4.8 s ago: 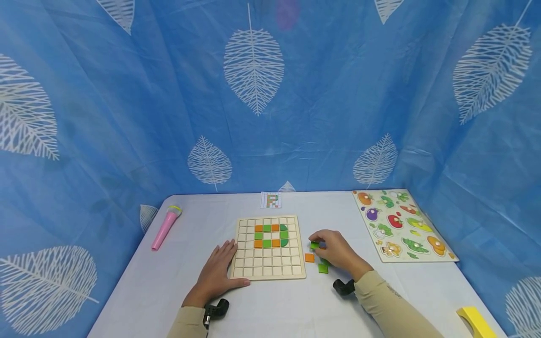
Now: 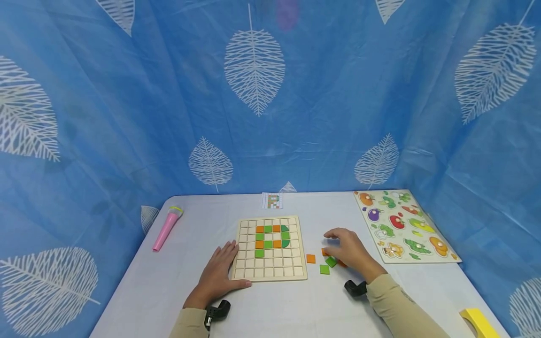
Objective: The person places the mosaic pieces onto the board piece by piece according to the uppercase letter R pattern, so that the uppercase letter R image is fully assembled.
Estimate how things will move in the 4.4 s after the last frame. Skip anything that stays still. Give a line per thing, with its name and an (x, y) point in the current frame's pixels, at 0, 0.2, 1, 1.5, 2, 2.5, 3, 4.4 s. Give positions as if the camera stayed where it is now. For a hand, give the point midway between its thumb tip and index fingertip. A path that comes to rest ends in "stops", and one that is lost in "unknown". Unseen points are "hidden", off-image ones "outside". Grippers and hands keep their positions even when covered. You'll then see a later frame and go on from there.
orange square mosaic tile: (325, 252) (325, 252) (326, 250) (326, 248) (317, 246) (299, 247) (280, 253) (259, 261)
right hand: (325, 244) (326, 244) (326, 250) (325, 249) (316, 247) (297, 249) (278, 256) (257, 264)

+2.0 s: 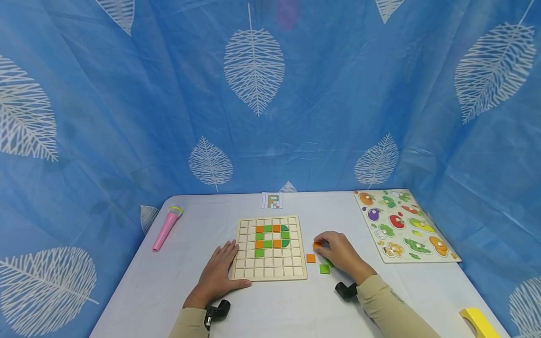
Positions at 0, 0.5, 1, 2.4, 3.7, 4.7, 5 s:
orange square mosaic tile: (317, 246) (298, 247) (280, 253) (259, 261) stops
right hand: (316, 247) (297, 249) (278, 256) (257, 264) (260, 263) (279, 256) (287, 254)

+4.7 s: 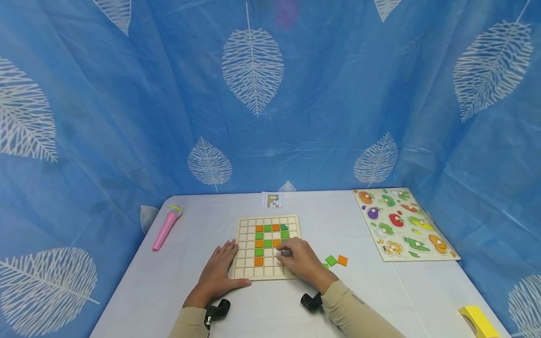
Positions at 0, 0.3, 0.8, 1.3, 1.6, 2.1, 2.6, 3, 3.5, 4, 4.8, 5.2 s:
green square mosaic tile: (325, 266) (325, 266) (325, 266) (325, 266) (325, 266) (325, 266) (324, 266) (322, 264) (315, 259) (302, 259) (275, 264) (267, 262)
right hand: (279, 255) (287, 253) (305, 252) (316, 254) (320, 257) (321, 262) (324, 267) (322, 266) (316, 260) (302, 260) (274, 265) (266, 265)

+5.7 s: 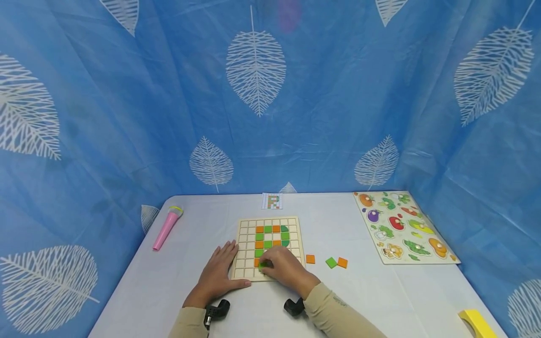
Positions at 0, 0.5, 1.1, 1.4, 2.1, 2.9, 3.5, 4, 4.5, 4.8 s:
right hand: (260, 269) (257, 277) (260, 277) (263, 276) (272, 268) (298, 253) (312, 251) (312, 260) stops

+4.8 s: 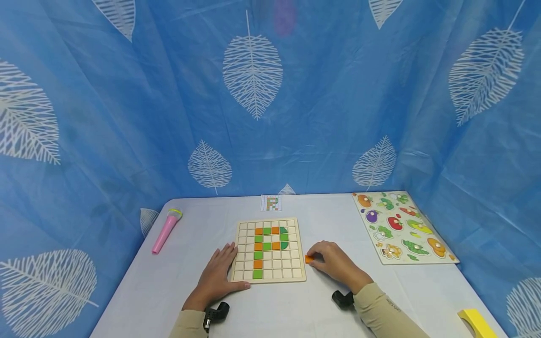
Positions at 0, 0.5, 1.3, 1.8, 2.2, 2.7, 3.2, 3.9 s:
orange square mosaic tile: (309, 260) (308, 259) (292, 256) (275, 255) (269, 254) stops
right hand: (310, 261) (309, 260) (293, 257) (275, 257) (268, 258) (267, 260) (277, 258) (295, 257)

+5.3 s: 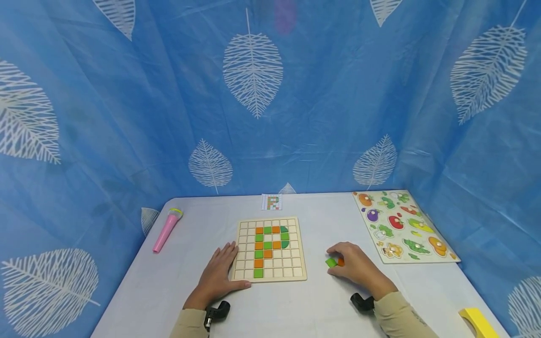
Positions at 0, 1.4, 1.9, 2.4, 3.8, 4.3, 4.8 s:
green square mosaic tile: (331, 262) (315, 257) (301, 257) (282, 260) (278, 263) stops
right hand: (330, 263) (317, 258) (302, 258) (284, 261) (280, 263) (293, 257) (320, 252)

